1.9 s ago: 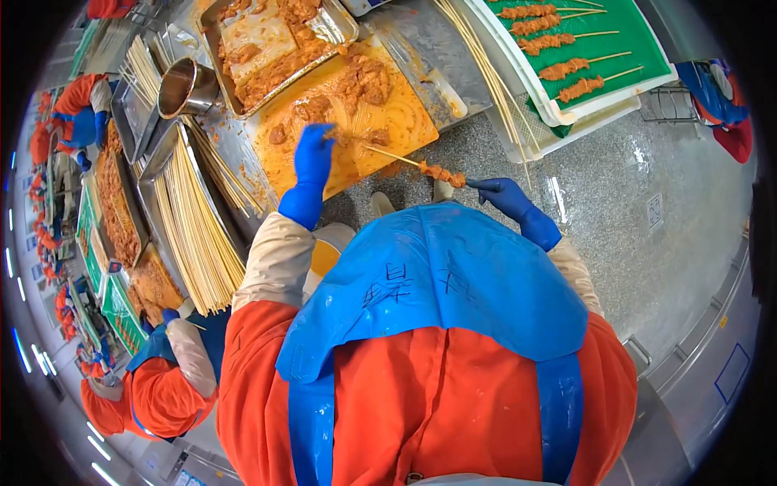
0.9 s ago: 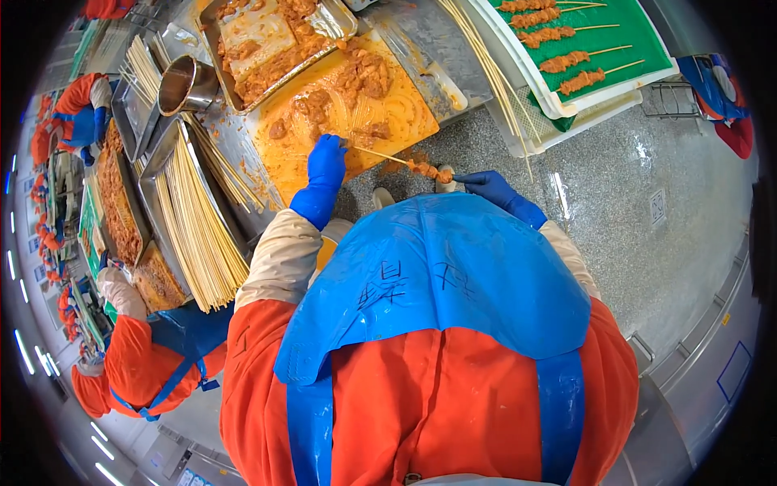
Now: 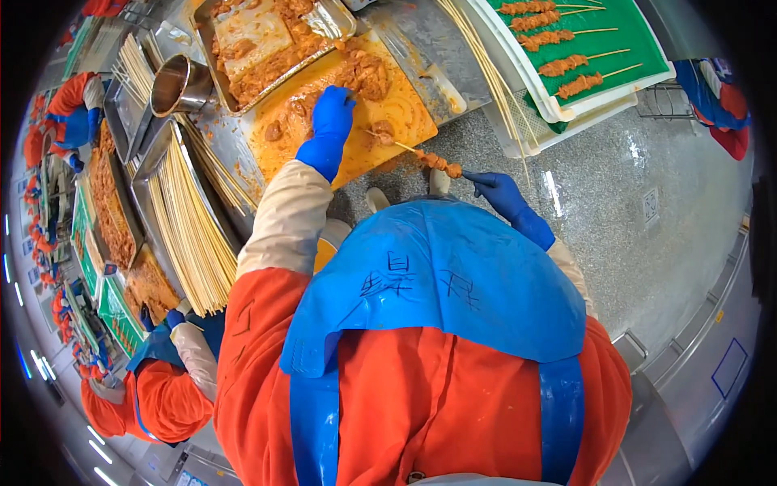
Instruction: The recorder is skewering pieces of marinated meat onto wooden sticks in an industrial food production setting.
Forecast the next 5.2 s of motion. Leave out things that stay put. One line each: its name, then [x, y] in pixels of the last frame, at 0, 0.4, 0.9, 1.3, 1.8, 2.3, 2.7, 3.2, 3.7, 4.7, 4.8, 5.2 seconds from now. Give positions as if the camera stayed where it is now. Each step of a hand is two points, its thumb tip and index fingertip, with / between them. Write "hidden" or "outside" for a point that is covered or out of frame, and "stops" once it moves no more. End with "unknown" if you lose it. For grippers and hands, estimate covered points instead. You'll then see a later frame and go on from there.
wooden skewer with marinated meat: [435, 162] [438, 168] [432, 158] [430, 158] [432, 160] [428, 158] [428, 157] [422, 156] [416, 156] [414, 160] [416, 161] [422, 160]
marinated meat piece: [386, 139] [391, 148] [383, 134] [382, 136] [382, 139] [380, 136] [379, 135] [372, 140] [368, 137] hidden hidden hidden
marinated meat piece: [352, 97] [340, 136] [350, 120] [350, 130] [351, 124] [349, 124] [350, 124] [351, 131] [350, 131] hidden hidden hidden
left hand: [343, 93]/[342, 89] [321, 133]/[320, 121] [338, 118]/[340, 107] [339, 128]/[338, 118] [335, 122]/[337, 112] [334, 119]/[335, 113] [337, 121]/[338, 115] [336, 126]/[339, 122] [327, 126]/[330, 120] [339, 119]/[346, 115] [337, 118]/[343, 114] [332, 124]/[333, 114]
right hand: [468, 181]/[455, 167] [471, 185]/[459, 174] [464, 173]/[452, 162] [461, 175]/[448, 161] [464, 177]/[451, 166] [461, 173]/[448, 162] [461, 171]/[447, 160] [457, 166]/[441, 157] [453, 172]/[438, 159] [447, 173]/[434, 162] [448, 174]/[435, 163] [456, 177]/[444, 166]

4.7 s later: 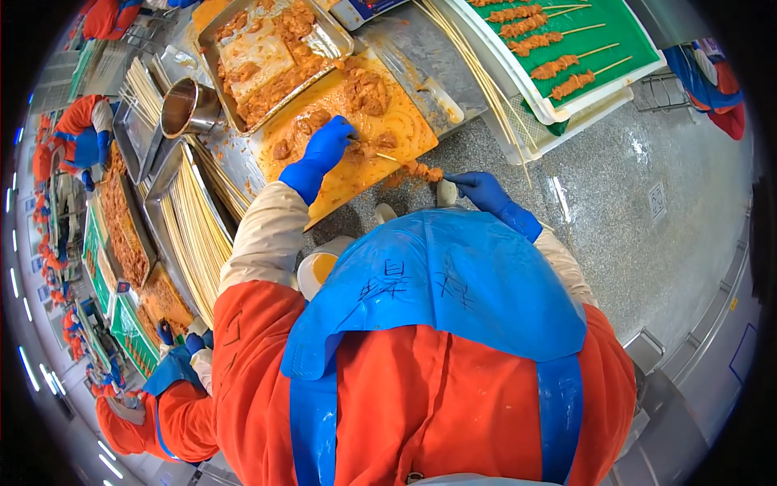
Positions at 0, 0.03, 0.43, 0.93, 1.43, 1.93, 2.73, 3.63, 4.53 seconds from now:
wooden skewer with marinated meat: [418, 170] [420, 171] [425, 169] [433, 173] [437, 168] [427, 177] [435, 136] [397, 164] [417, 100]
left hand: [343, 134]/[349, 130] [341, 133]/[347, 129] [336, 139]/[337, 129] [349, 153]/[345, 143] [354, 159]/[356, 152] [334, 141]/[334, 133] [350, 144]/[347, 142] [337, 163]/[337, 161] [362, 125]/[362, 116]
right hand: [450, 181]/[437, 170] [451, 181]/[438, 171] [458, 184]/[447, 174] [466, 183]/[456, 174] [473, 170]/[460, 163] [462, 185]/[449, 176] [457, 150]/[445, 144] [431, 163]/[416, 159] [457, 131]/[446, 121]

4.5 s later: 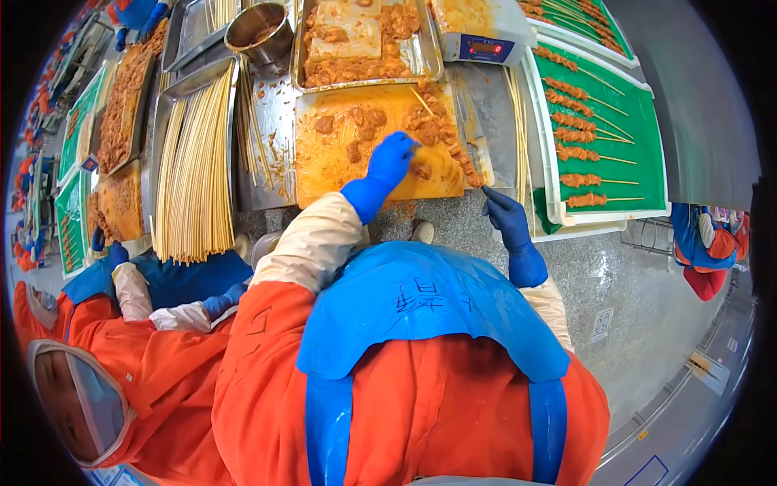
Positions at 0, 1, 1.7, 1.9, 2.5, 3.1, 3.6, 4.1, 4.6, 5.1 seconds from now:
wooden skewer with marinated meat: [459, 153] [443, 207] [438, 193] [434, 181] [433, 173] [436, 193] [421, 211] [422, 210] [424, 206] [426, 204]
marinated meat piece: [354, 152] [388, 146] [373, 160] [368, 158] [375, 159] [353, 171] [346, 174] [354, 173] stops
left hand: [401, 149]/[406, 141] [373, 147]/[375, 142] [357, 169]/[360, 162] [346, 164]/[346, 155] [359, 164]/[362, 157] [335, 167]/[337, 159] [327, 169]/[329, 158] [340, 172]/[345, 162] stops
right hand: [478, 195]/[473, 182] [472, 236]/[465, 225] [467, 222]/[459, 209] [466, 216]/[458, 203] [465, 207]/[456, 192] [466, 223]/[459, 209] [454, 233]/[446, 221] [454, 232]/[446, 221] [460, 227]/[450, 214] [462, 220]/[453, 211]

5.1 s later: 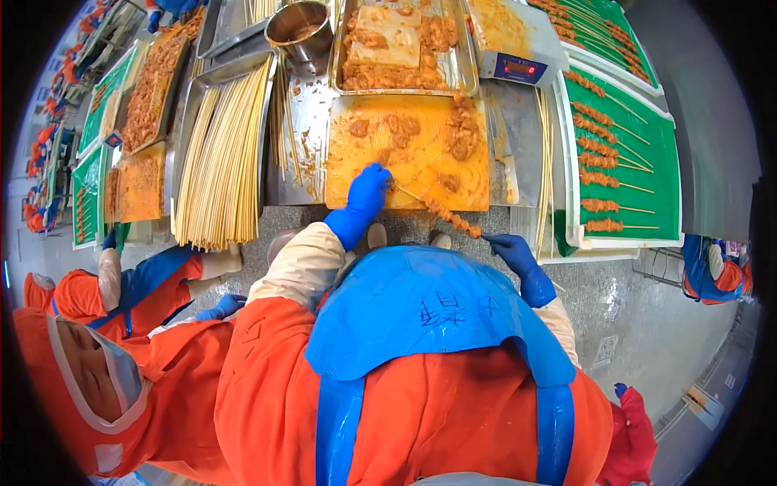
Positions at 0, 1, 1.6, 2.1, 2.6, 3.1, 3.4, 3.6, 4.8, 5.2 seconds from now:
wooden skewer with marinated meat: [452, 217] [436, 215] [435, 214] [416, 205] [450, 218] [466, 226] [460, 221] [457, 219] [451, 214] [447, 217]
marinated meat piece: hidden hidden hidden hidden [454, 122] [409, 160] [417, 169] [402, 169] [399, 177] [400, 178]
left hand: [376, 174]/[380, 171] [364, 167]/[368, 159] [365, 175]/[368, 172] [365, 176]/[370, 172] [442, 115]/[447, 110] [400, 156]/[401, 144] [403, 162]/[409, 155] [384, 162]/[386, 152] [387, 172]/[388, 168] [389, 172]/[390, 169]
right hand: [484, 237]/[477, 227] [463, 237]/[457, 227] [465, 231]/[457, 223] [447, 225]/[437, 214] [481, 247]/[474, 234] [492, 255]/[487, 243] [491, 252]/[486, 240] [489, 252]/[483, 241] [481, 240]/[476, 233] [479, 243]/[473, 233]

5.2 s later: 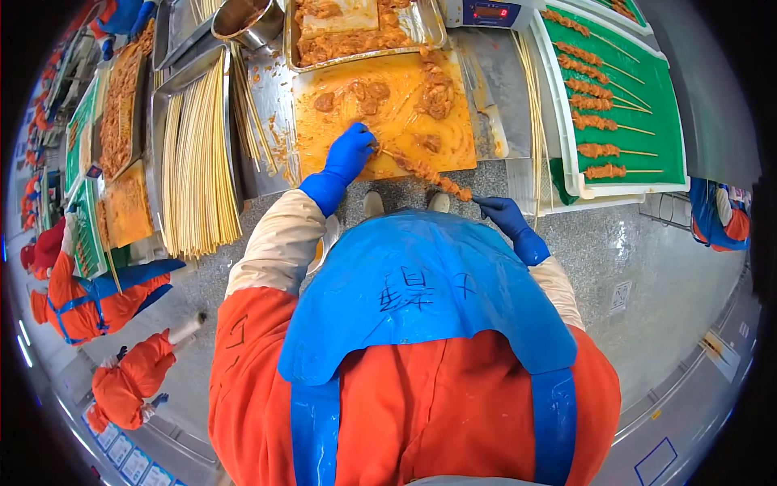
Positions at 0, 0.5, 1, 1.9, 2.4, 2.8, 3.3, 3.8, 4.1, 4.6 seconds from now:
wooden skewer with marinated meat: [435, 179] [432, 181] [423, 176] [416, 178] [415, 173] [420, 170] outside outside [476, 1] [468, 95]
left hand: [364, 142]/[365, 138] [364, 143]/[365, 139] [363, 142]/[366, 137] [358, 141]/[359, 135] [357, 138]/[358, 131] [352, 135]/[354, 123] [362, 125]/[360, 107] [360, 122]/[357, 102] [342, 135]/[341, 117] [359, 62]/[370, 55]
right hand: [473, 201]/[465, 191] [469, 204]/[462, 195] [465, 203]/[457, 194] [451, 212]/[445, 202] [453, 205]/[445, 191] [462, 204]/[454, 195] [493, 27]/[490, 13] [519, 76]/[505, 74] [481, 15]/[469, 26] [490, 135]/[484, 128]

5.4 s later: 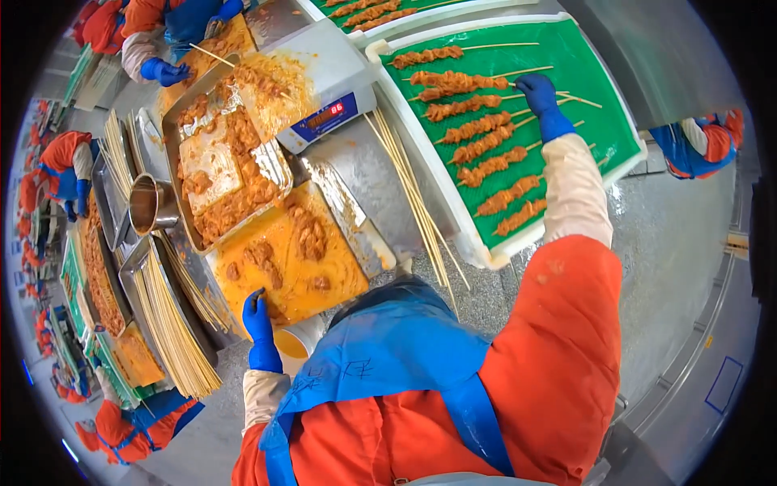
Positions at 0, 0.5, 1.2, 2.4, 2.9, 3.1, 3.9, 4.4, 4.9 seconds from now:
wooden skewer with marinated meat: [476, 83] [472, 107] stops
bare wooden skewer: hidden hidden hidden [424, 189] [457, 283] [505, 285] [415, 304] [364, 316] [360, 305]
marinated meat piece: hidden hidden hidden hidden hidden [275, 290] [281, 290] [280, 306] [279, 298]
left hand: [251, 287]/[251, 280] [252, 281]/[253, 275] [260, 303]/[261, 294] [316, 212]/[306, 196] [268, 283]/[263, 265] [273, 306]/[269, 296] [275, 288]/[274, 280] [271, 300]/[271, 293] [277, 299]/[273, 293]
right hand: [508, 78]/[510, 79] [494, 41]/[492, 34] [393, 165]/[402, 148] [402, 185]/[413, 170] [451, 283]/[440, 264] [508, 269]/[505, 238] [405, 296]/[401, 287] [383, 324]/[372, 315] [380, 315]/[368, 305]

